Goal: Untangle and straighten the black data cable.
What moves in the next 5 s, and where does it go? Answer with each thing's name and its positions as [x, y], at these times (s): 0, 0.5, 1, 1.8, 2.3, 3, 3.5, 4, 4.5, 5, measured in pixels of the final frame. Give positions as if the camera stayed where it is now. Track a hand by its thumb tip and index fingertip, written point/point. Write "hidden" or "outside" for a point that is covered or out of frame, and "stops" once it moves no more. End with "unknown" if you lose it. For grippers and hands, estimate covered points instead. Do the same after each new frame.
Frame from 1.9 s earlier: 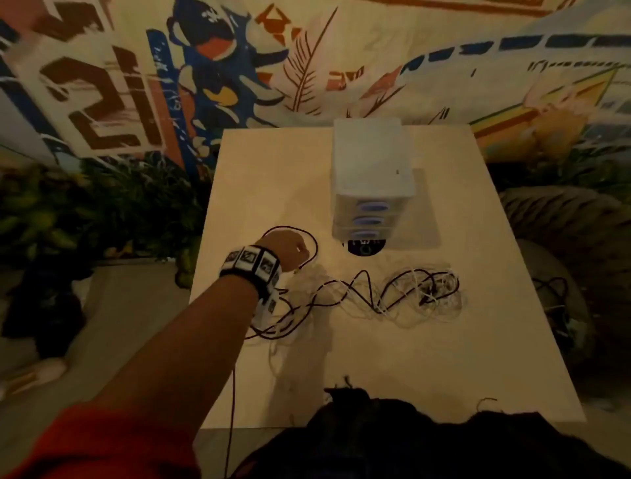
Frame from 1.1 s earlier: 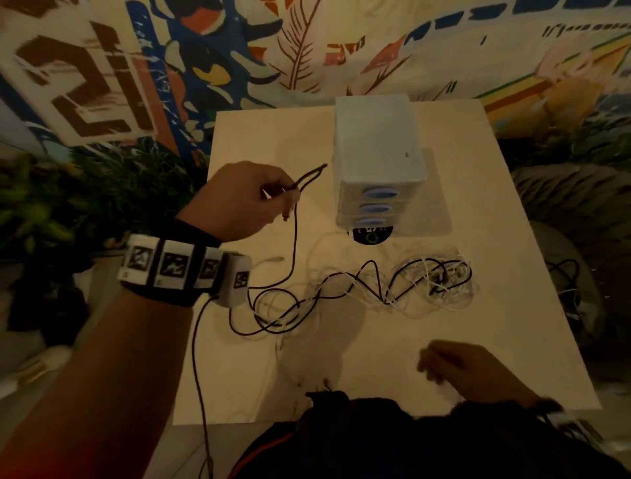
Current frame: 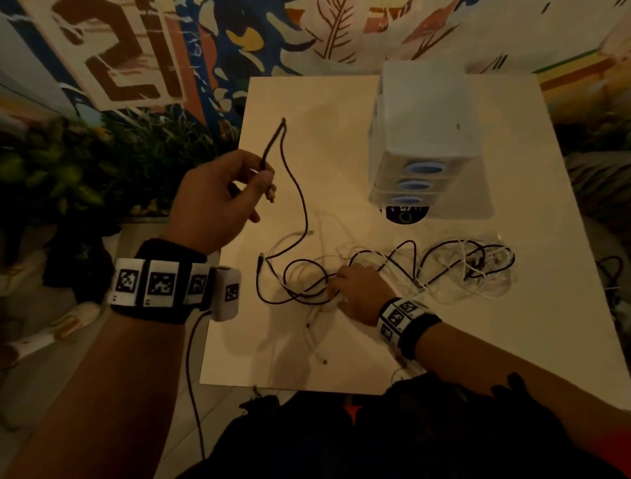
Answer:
black data cable: [320, 278] [337, 253] [360, 265] [335, 260] [370, 267] [376, 258] [365, 271] [369, 261] [364, 266] [373, 263]
tangle of thin white cables: [449, 273] [446, 261] [459, 268] [459, 268] [459, 268] [459, 268] [459, 268] [478, 264] [485, 273] [485, 273]
left hand: [265, 172]/[267, 172] [227, 185]/[217, 150] [237, 188]/[240, 160] [264, 164]/[283, 153] [318, 234]/[325, 228] [369, 262]/[344, 269] [355, 219]/[357, 240] [364, 233]/[364, 243] [358, 235]/[356, 235] [323, 216]/[317, 219]
right hand: [336, 300]/[330, 292] [370, 242]/[366, 241] [392, 290]/[382, 289] [319, 243]/[323, 249] [360, 248]/[357, 244] [373, 228]/[377, 225] [358, 249]/[353, 246] [386, 222]/[390, 234] [365, 213]/[364, 227] [400, 208]/[390, 215]

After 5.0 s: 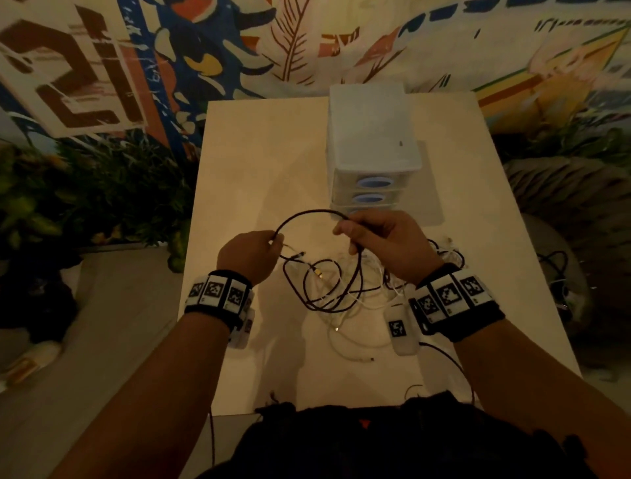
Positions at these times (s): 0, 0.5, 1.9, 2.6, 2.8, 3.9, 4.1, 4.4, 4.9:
black data cable: [330, 277] [331, 276] [315, 268] [334, 259] [340, 251] [347, 272] [346, 280] [344, 273] [343, 264]
tangle of thin white cables: [389, 286] [389, 286] [389, 286] [389, 286] [389, 286] [432, 259] [428, 257] [433, 247] [412, 259]
left hand: [281, 234]/[277, 237] [287, 216]/[264, 236] [248, 245]/[248, 250] [293, 236]/[255, 241] [309, 237]/[296, 228] [346, 289]/[346, 274] [333, 231]/[333, 208] [319, 225]/[321, 228] [320, 216]/[326, 213]
right hand: [346, 222]/[338, 230] [351, 210]/[344, 222] [322, 275]/[327, 272] [340, 264]/[353, 269] [345, 255]/[362, 264] [363, 256]/[365, 244] [364, 258]/[361, 246] [362, 259]/[372, 261] [353, 253]/[350, 260]

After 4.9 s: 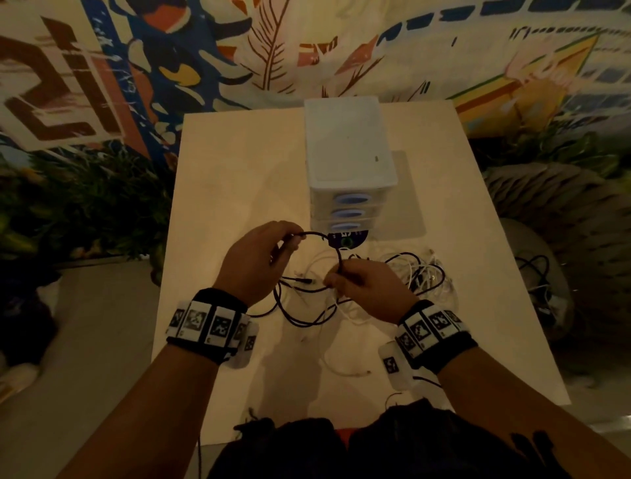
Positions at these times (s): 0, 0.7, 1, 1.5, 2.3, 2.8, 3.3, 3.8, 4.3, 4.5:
black data cable: [320, 286] [324, 273] [322, 262] [314, 292] [311, 287] [321, 283] [315, 278] [346, 279] [347, 283] [350, 279]
left hand: [296, 238]/[302, 235] [315, 274]/[316, 276] [300, 265]/[300, 263] [312, 281]/[312, 277] [295, 275]/[294, 280] [272, 259]/[281, 275] [283, 250]/[294, 264] [268, 335]/[274, 323] [263, 300]/[268, 294] [263, 292]/[266, 285]
right hand: [332, 274]/[328, 281] [322, 263]/[317, 259] [360, 228]/[353, 232] [308, 264]/[319, 266] [288, 283]/[291, 273] [333, 233]/[342, 223] [292, 284]/[288, 288] [376, 245]/[372, 264] [418, 289]/[414, 302] [415, 309]/[413, 301]

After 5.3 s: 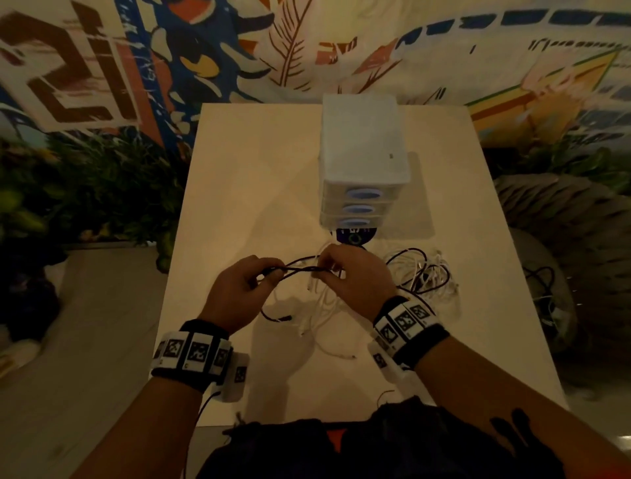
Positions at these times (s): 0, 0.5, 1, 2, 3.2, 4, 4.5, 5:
black data cable: [330, 271] [340, 272] [361, 278] [382, 284] [373, 279] [369, 287] [368, 276] [358, 287]
left hand: [280, 272]/[284, 265] [295, 270]/[302, 256] [314, 280]/[318, 268] [302, 263]/[299, 253] [321, 245]/[320, 243] [346, 256]/[344, 260] [334, 244]/[333, 247] [354, 252]/[347, 247]
right hand: [315, 273]/[323, 269] [333, 275]/[326, 268] [375, 273]/[370, 266] [433, 239]/[431, 254] [389, 222]/[392, 232] [373, 215]/[369, 229] [430, 242]/[424, 255] [370, 240]/[368, 250]

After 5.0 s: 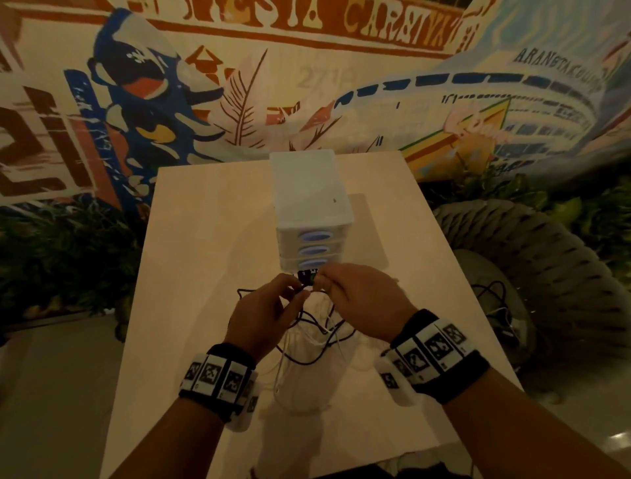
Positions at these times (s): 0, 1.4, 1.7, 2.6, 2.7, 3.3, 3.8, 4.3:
black data cable: [315, 326] [310, 323] [333, 309] [355, 311] [355, 310] [325, 325] [343, 322] [372, 319]
tangle of thin white cables: [320, 341] [320, 341] [320, 341] [320, 341] [320, 341] [320, 341] [320, 341] [356, 326]
left hand: [308, 292]/[302, 288] [291, 293]/[291, 290] [290, 296]/[290, 297] [275, 279]/[264, 285] [275, 286]/[265, 291] [323, 330]/[310, 336] [324, 331]/[316, 305] [327, 323]/[330, 296]
right hand: [320, 278]/[320, 288] [316, 278]/[313, 289] [352, 258]/[341, 268] [438, 296]/[435, 300] [440, 304]/[437, 294] [327, 317]/[328, 327] [370, 326]/[361, 323] [415, 270]/[421, 290]

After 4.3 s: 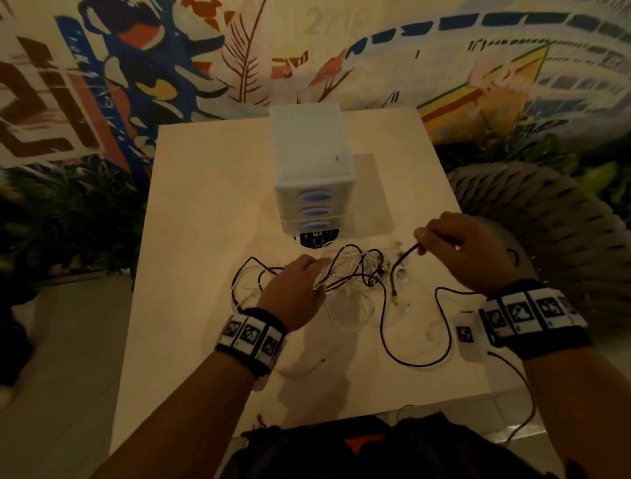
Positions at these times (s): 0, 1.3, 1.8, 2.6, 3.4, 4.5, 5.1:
black data cable: [370, 281] [332, 281] [324, 288] [325, 302] [321, 291] [332, 287] [325, 302]
tangle of thin white cables: [350, 286] [322, 285] [307, 283] [312, 280] [315, 274] stops
left hand: [325, 285]/[329, 257] [281, 305]/[274, 305] [277, 284]/[274, 293] [248, 271]/[256, 265] [283, 272]/[281, 269] [287, 258]/[288, 264] [295, 278]/[289, 285]
right hand: [416, 231]/[422, 253] [330, 289]/[335, 288] [339, 279]/[337, 283] [338, 316]/[338, 325] [321, 311]/[316, 314] [346, 214]/[344, 225] [272, 257]/[289, 260]

